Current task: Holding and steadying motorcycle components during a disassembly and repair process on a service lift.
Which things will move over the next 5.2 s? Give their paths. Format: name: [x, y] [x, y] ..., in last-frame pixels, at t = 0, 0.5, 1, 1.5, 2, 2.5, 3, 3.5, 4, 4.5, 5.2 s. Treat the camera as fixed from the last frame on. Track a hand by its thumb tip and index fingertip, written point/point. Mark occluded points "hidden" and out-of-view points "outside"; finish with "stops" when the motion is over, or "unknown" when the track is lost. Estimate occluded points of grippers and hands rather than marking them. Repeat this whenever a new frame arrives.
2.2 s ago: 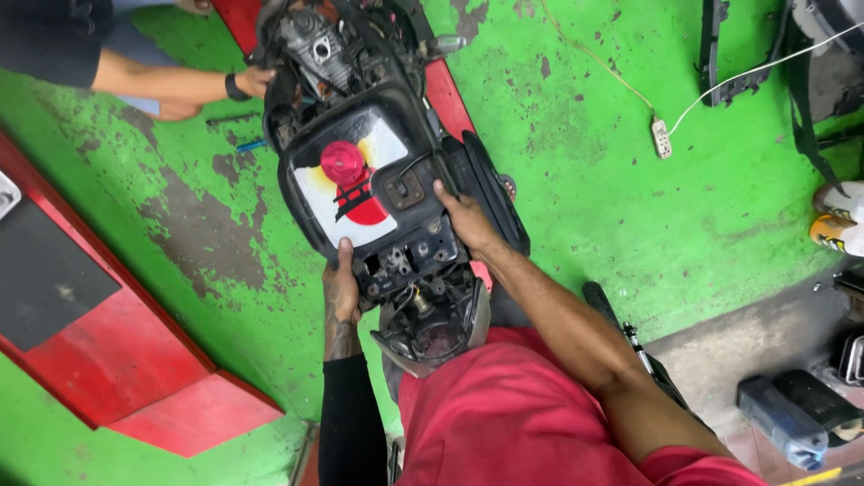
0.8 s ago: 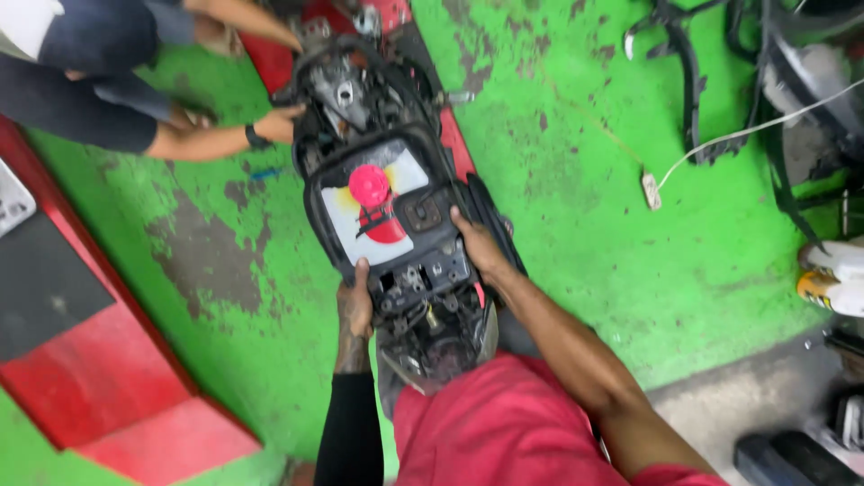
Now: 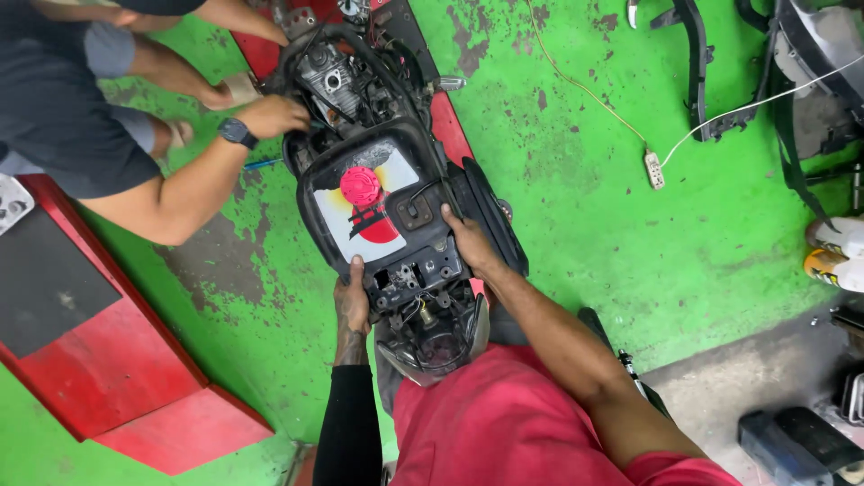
stripped motorcycle frame with fuel tank: [373, 203] [382, 198] [385, 194] [391, 190] [389, 186] [387, 189] [388, 187] [387, 192] [392, 191] [388, 197] [387, 196]
left hand: [358, 254]/[358, 270] [368, 252]/[364, 270] [371, 248]/[368, 265] [379, 243]/[374, 261] [378, 244]/[373, 261] [373, 250]/[368, 265] [376, 242]/[371, 258] [374, 248]/[373, 260] [378, 244]/[376, 260] [373, 250]/[373, 267] [374, 250]/[375, 266]
right hand: [437, 204]/[435, 230] [450, 200]/[447, 227] [447, 197]/[442, 218] [447, 196]/[444, 208] [446, 191]/[453, 206] [442, 195]/[449, 210] [443, 193]/[447, 210] [447, 193]/[452, 211] [446, 198]/[454, 218] [447, 196]/[454, 223] [442, 202]/[449, 226]

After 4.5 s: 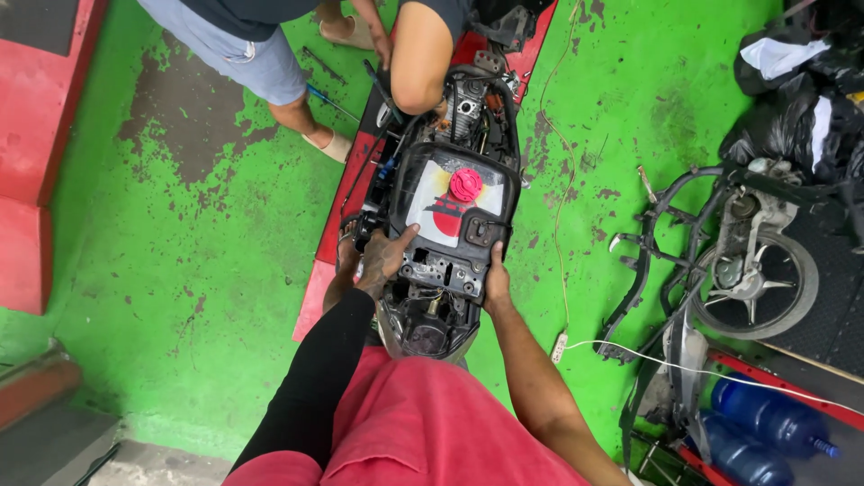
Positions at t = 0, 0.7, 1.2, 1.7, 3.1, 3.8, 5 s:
stripped motorcycle frame with fuel tank: [454, 201] [449, 201] [447, 201] [445, 198] [429, 195] stops
left hand: [419, 224]/[386, 238] [410, 226]/[381, 239] [407, 227]/[379, 238] [408, 226]/[373, 232] [395, 221]/[372, 236] stops
right hand: [495, 236]/[472, 258] [489, 237]/[467, 258] [486, 237]/[464, 257] [483, 235]/[462, 253] [467, 233]/[448, 252] stops

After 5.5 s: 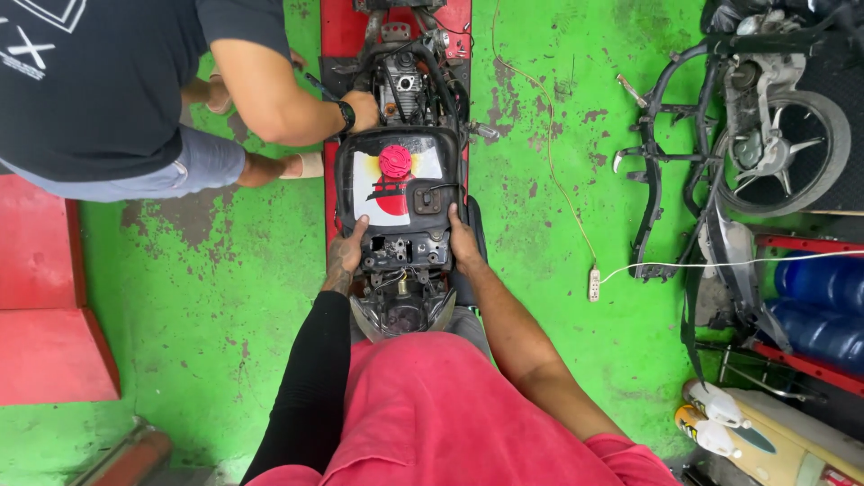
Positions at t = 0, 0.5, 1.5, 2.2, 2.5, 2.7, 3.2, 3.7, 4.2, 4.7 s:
right hand: [448, 201]/[435, 224] [449, 199]/[434, 224] [448, 200]/[434, 224] [446, 199]/[436, 224] [452, 203]/[451, 224] [454, 201]/[452, 221] [456, 196]/[452, 223] [464, 198]/[460, 226] [469, 197]/[467, 225] [460, 202]/[457, 228]

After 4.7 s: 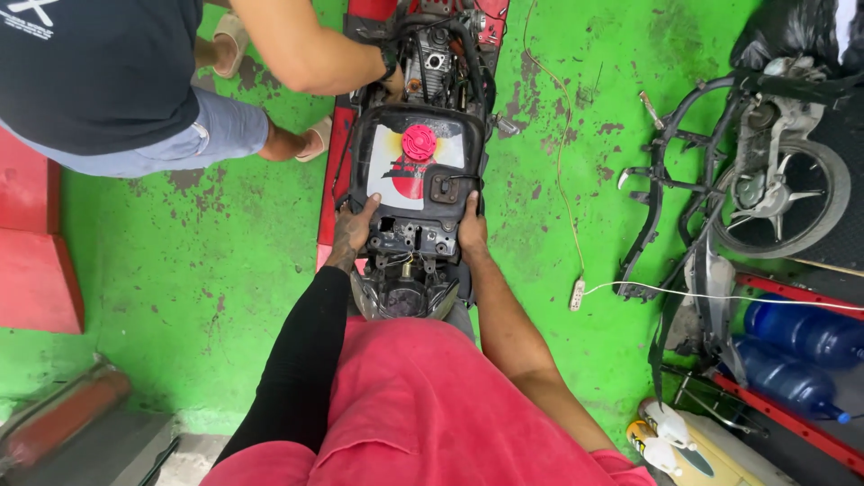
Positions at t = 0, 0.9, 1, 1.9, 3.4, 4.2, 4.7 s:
left hand: [384, 193]/[350, 205] [383, 195]/[349, 212] [384, 195]/[351, 213] [382, 191]/[357, 207] [371, 194]/[349, 203] [379, 204]/[369, 218] [380, 204]/[369, 214]
right hand: [472, 191]/[463, 217] [471, 189]/[463, 216] [470, 189]/[462, 215] [468, 185]/[458, 212] [462, 187]/[455, 213] [454, 180]/[457, 216] [472, 201]/[474, 232]

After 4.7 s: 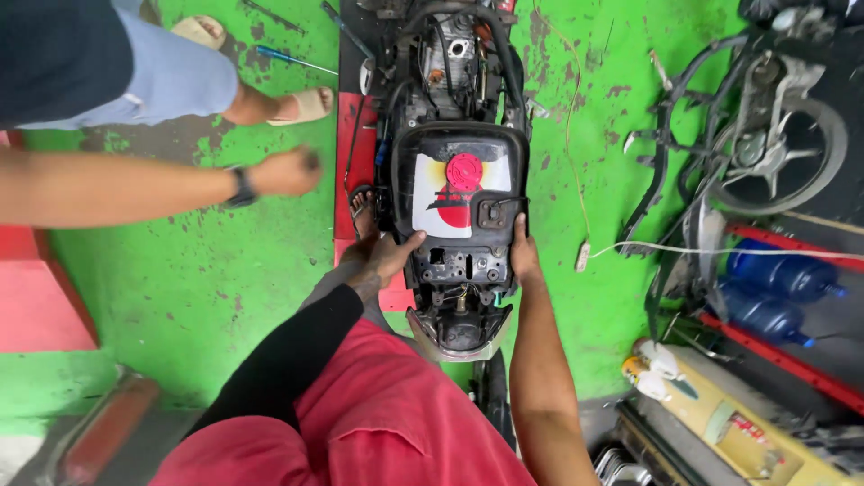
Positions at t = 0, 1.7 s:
stripped motorcycle frame with fuel tank: [460, 188] [472, 219]
left hand: [429, 227]/[410, 230] [260, 43]/[271, 23]
right hand: [518, 212]/[512, 234] [405, 281]/[447, 267]

